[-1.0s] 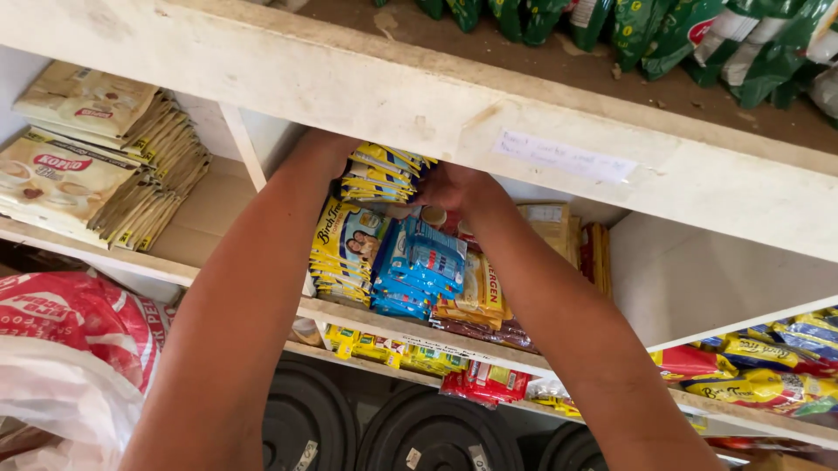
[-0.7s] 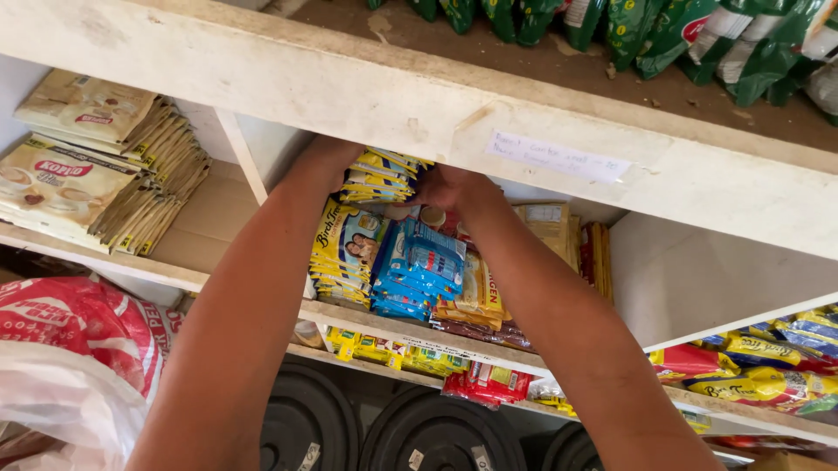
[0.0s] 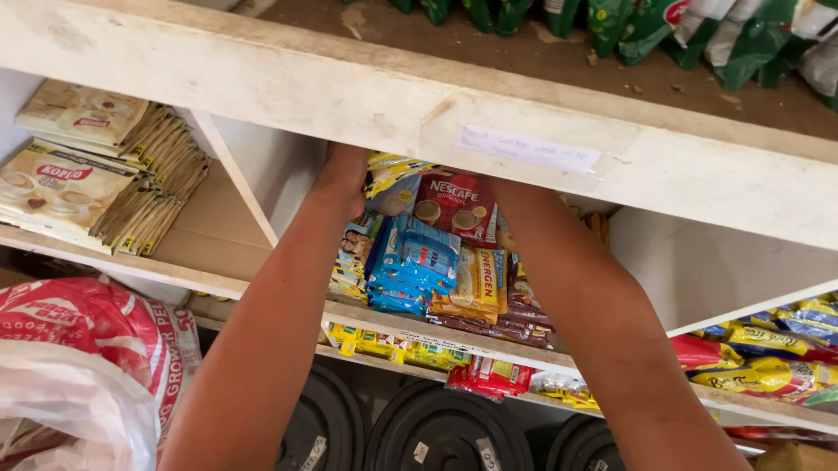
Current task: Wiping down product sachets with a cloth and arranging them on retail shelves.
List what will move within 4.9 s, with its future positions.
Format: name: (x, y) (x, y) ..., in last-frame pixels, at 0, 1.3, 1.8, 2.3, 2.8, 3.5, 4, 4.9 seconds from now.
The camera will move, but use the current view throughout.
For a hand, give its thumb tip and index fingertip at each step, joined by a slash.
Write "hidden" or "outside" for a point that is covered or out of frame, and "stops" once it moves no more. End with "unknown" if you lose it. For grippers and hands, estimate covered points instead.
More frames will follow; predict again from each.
stack of yellow and navy Birch Tree sachets: (393, 175) (376, 190) (368, 178) (392, 190) (388, 196) (385, 204) (370, 210) (381, 202)
left hand: (368, 113)/(378, 114) (359, 130)/(367, 143) (333, 118)/(361, 136) (370, 177)/(379, 133) (375, 153)/(372, 128) (373, 210)/(371, 158) (379, 171)/(379, 136) (388, 180)/(387, 146)
right hand: (451, 118)/(417, 127) (401, 124)/(382, 134) (389, 135)/(382, 149) (390, 126)/(370, 139) (392, 136)/(391, 137) (379, 149)/(386, 152) (417, 161)/(418, 158) (481, 150)/(473, 142)

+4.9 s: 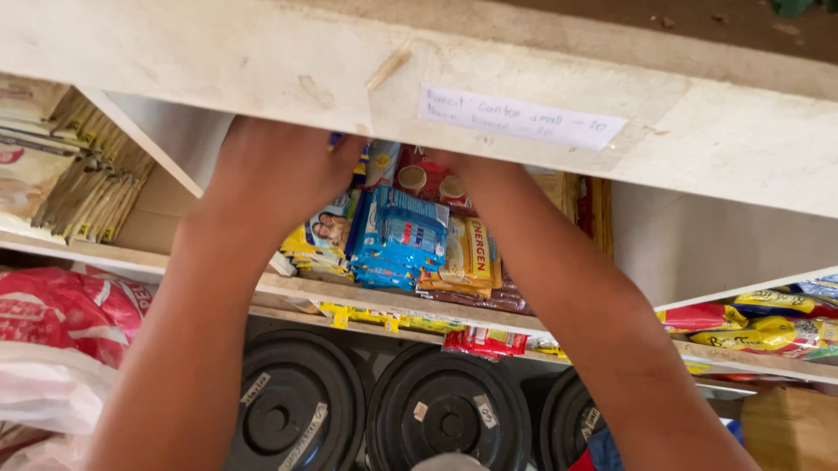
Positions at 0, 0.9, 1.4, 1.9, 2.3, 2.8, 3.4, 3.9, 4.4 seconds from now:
stack of yellow and navy Birch Tree sachets: (351, 157) (306, 135) hidden hidden hidden hidden hidden hidden hidden
right hand: (461, 94)/(452, 85) (492, 117)/(480, 92) unknown

